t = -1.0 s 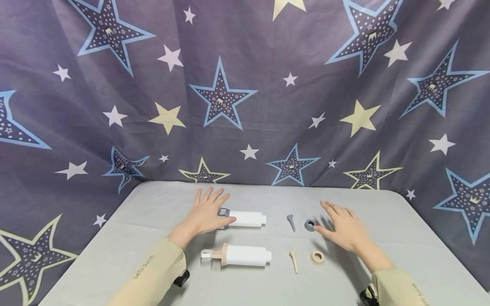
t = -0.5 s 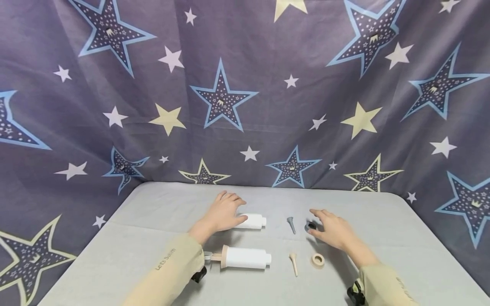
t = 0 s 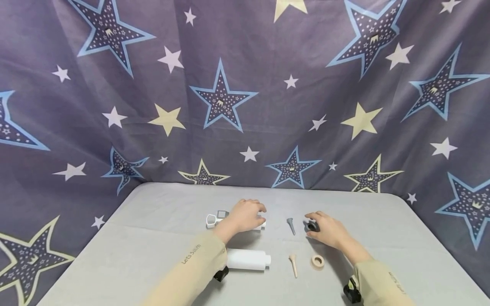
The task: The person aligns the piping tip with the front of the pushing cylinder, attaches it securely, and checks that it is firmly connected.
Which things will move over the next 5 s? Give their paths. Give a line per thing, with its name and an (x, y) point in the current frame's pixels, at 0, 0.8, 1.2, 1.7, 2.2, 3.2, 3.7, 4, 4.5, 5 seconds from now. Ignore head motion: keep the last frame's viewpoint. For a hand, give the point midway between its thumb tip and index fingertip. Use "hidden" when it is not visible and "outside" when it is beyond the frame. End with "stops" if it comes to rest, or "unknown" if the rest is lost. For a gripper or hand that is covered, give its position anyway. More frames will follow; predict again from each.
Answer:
gray piping tip: (291, 225) (291, 225) (292, 226) (292, 228) (290, 229) (288, 229) (285, 225) (283, 222) (278, 217) (278, 217)
gray coupler ring: (310, 227) (309, 226) (310, 226) (311, 226) (311, 226) (312, 226) (313, 224) (313, 220) (303, 220) (294, 219)
left hand: (260, 214) (283, 219) (286, 221) (284, 223) (280, 224) (277, 224) (274, 221) (272, 219) (268, 215) (268, 217)
right hand: (301, 223) (299, 223) (300, 225) (301, 227) (301, 227) (304, 226) (306, 223) (304, 220) (296, 218) (287, 218)

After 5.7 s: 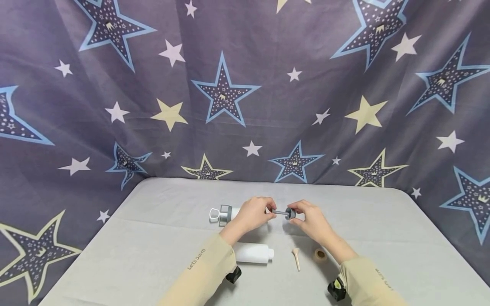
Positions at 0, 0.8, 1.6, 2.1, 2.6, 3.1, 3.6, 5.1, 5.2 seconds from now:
gray piping tip: (280, 212) (281, 212) (283, 213) (286, 215) (287, 215) (289, 215) stops
left hand: (271, 211) (274, 212) (277, 213) (277, 213) (278, 213) (278, 212) (269, 209) (247, 215) (247, 215)

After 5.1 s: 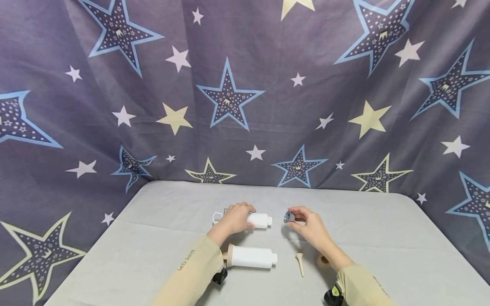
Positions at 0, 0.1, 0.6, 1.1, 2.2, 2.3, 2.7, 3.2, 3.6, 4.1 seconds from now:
white piping cylinder with gray collar: (244, 219) (244, 219) (244, 220) (242, 219) (245, 212) (246, 211) (249, 209) (254, 209) stops
left hand: (251, 218) (250, 218) (249, 219) (248, 219) (252, 211) (253, 210) (255, 208) (261, 208) stops

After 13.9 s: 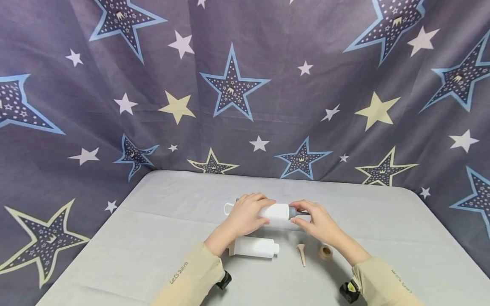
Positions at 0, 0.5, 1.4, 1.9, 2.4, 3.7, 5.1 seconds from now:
left hand: (268, 210) (268, 209) (267, 208) (269, 206) (268, 206) (265, 208) (279, 216)
right hand: (285, 211) (286, 210) (284, 210) (284, 206) (284, 208) (280, 209) (307, 218)

